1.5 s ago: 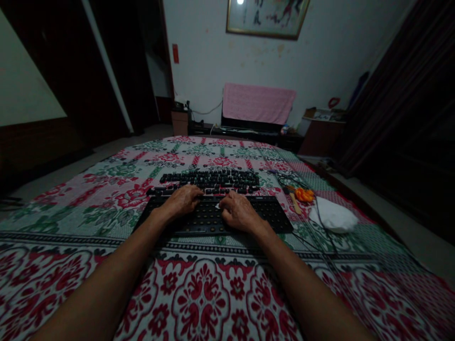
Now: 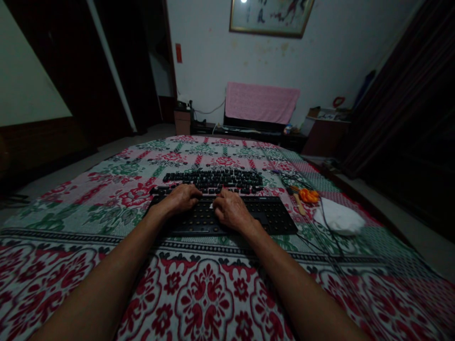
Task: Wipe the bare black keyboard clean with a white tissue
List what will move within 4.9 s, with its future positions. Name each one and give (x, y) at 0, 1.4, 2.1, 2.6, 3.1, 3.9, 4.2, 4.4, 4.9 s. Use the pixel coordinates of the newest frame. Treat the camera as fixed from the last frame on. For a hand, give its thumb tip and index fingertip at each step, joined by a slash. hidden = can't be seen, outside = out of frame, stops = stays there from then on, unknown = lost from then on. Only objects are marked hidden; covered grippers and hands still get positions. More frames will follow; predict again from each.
small white tissue wad: (212, 206) (223, 198) (217, 187) (218, 188) (211, 197) (215, 198) (209, 198) (204, 198) (204, 198)
left hand: (195, 200)/(203, 199) (196, 200)/(203, 199) (204, 196)/(210, 191) (218, 193)/(221, 184) (205, 194)/(207, 194) (209, 197)/(209, 199) (204, 197)/(205, 199) (200, 196)/(201, 198) (199, 196)/(200, 197)
right hand: (218, 207)/(215, 207) (226, 198)/(223, 198) (223, 190)/(220, 189) (219, 185)/(217, 187) (227, 198)/(222, 194) (225, 200)/(222, 197) stops

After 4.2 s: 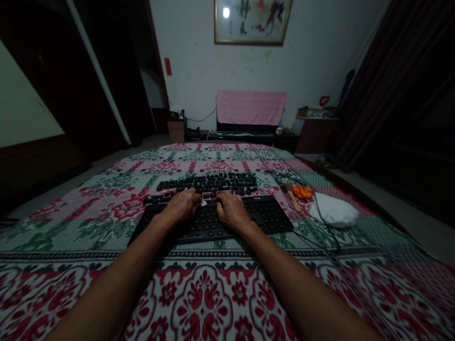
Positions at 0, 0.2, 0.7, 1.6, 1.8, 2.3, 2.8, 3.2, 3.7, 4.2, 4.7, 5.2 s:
small white tissue wad: (203, 203) (199, 203) (199, 203) (209, 202) (209, 201) (194, 195) (191, 203) (193, 202) (195, 203) (199, 201) stops
left hand: (199, 202)/(200, 204) (194, 202)/(196, 203) (193, 202)/(195, 203) (203, 202)/(204, 204) (202, 204)/(206, 204) (189, 196)/(192, 195) (183, 202)/(187, 205) (185, 203)/(189, 205) (189, 202)/(191, 203) (193, 201)/(195, 202) (195, 201)/(196, 202) (198, 201)/(198, 203)

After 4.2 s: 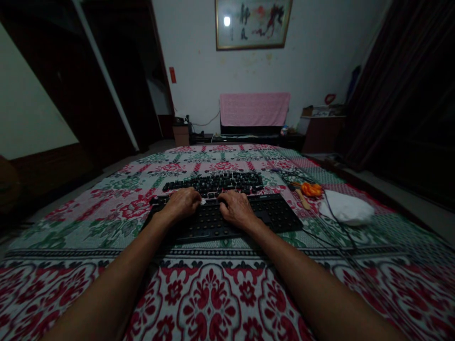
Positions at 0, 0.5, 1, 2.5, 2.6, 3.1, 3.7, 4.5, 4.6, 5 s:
small white tissue wad: (203, 201) (205, 201) (206, 202) (214, 204) (212, 205) (212, 205) (212, 206) (213, 209) stops
left hand: (197, 201)/(200, 202) (200, 200)/(201, 202) (202, 200)/(202, 202) (207, 205)/(209, 209) (207, 206)/(208, 210) (207, 207)/(210, 206) (207, 206)/(208, 208) stops

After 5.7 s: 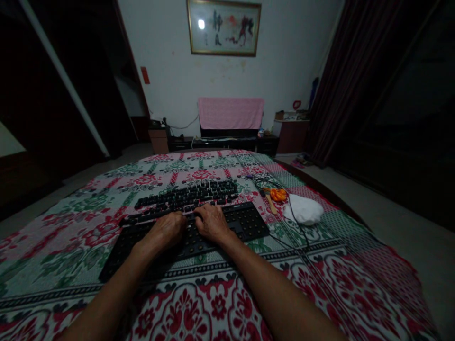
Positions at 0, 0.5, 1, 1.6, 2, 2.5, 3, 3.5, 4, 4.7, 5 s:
small white tissue wad: (188, 225) (189, 226) (183, 226) (176, 228) (189, 225) (189, 224) (179, 227) (182, 227) (187, 231) (180, 234) (189, 233)
left hand: (181, 223)/(181, 229) (181, 223)/(181, 230) (176, 224)/(175, 231) (170, 225)/(169, 231) (182, 224)/(182, 230) (182, 221)/(181, 228) (174, 224)/(172, 232) (176, 224)/(175, 231) (178, 231)/(180, 237) (173, 232)/(176, 237) (183, 232)/(186, 235)

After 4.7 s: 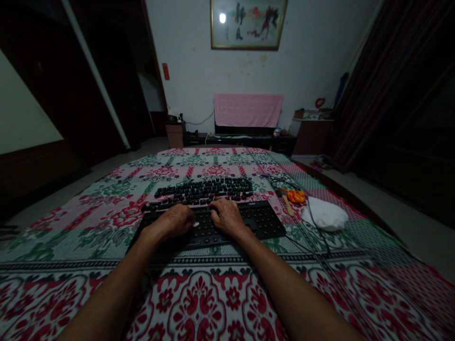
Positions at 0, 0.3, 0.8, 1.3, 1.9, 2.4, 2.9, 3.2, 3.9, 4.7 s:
small white tissue wad: (196, 224) (205, 225) (208, 227) (205, 227) (208, 228) (209, 234) (219, 230) (219, 234) (219, 235) (213, 241)
left hand: (190, 222)/(192, 227) (199, 223)/(202, 226) (201, 225)/(203, 228) (197, 226)/(200, 231) (200, 227)/(201, 233) (202, 231)/(202, 238) (212, 230)/(215, 232) (213, 233)/(214, 237) (211, 232)/(213, 237) (205, 239)/(207, 245)

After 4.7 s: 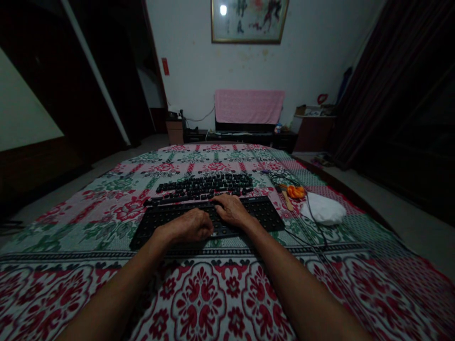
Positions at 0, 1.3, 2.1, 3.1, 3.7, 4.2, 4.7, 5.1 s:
small white tissue wad: (213, 234) (209, 231) (204, 221) (201, 212) (199, 213) (198, 212) (195, 209) (192, 202)
left hand: (206, 232)/(208, 238) (203, 230)/(202, 235) (198, 221)/(199, 224) (194, 211)/(196, 212) (194, 215)/(195, 214) (193, 213)/(194, 212) (189, 208)/(189, 209) (186, 203)/(187, 205)
right hand: (217, 206)/(212, 200) (215, 206)/(211, 201) (215, 206)/(211, 201) (215, 206)/(211, 201) (214, 207)/(210, 201) (208, 207)/(205, 201) (207, 207)/(204, 202) (202, 206)/(197, 203)

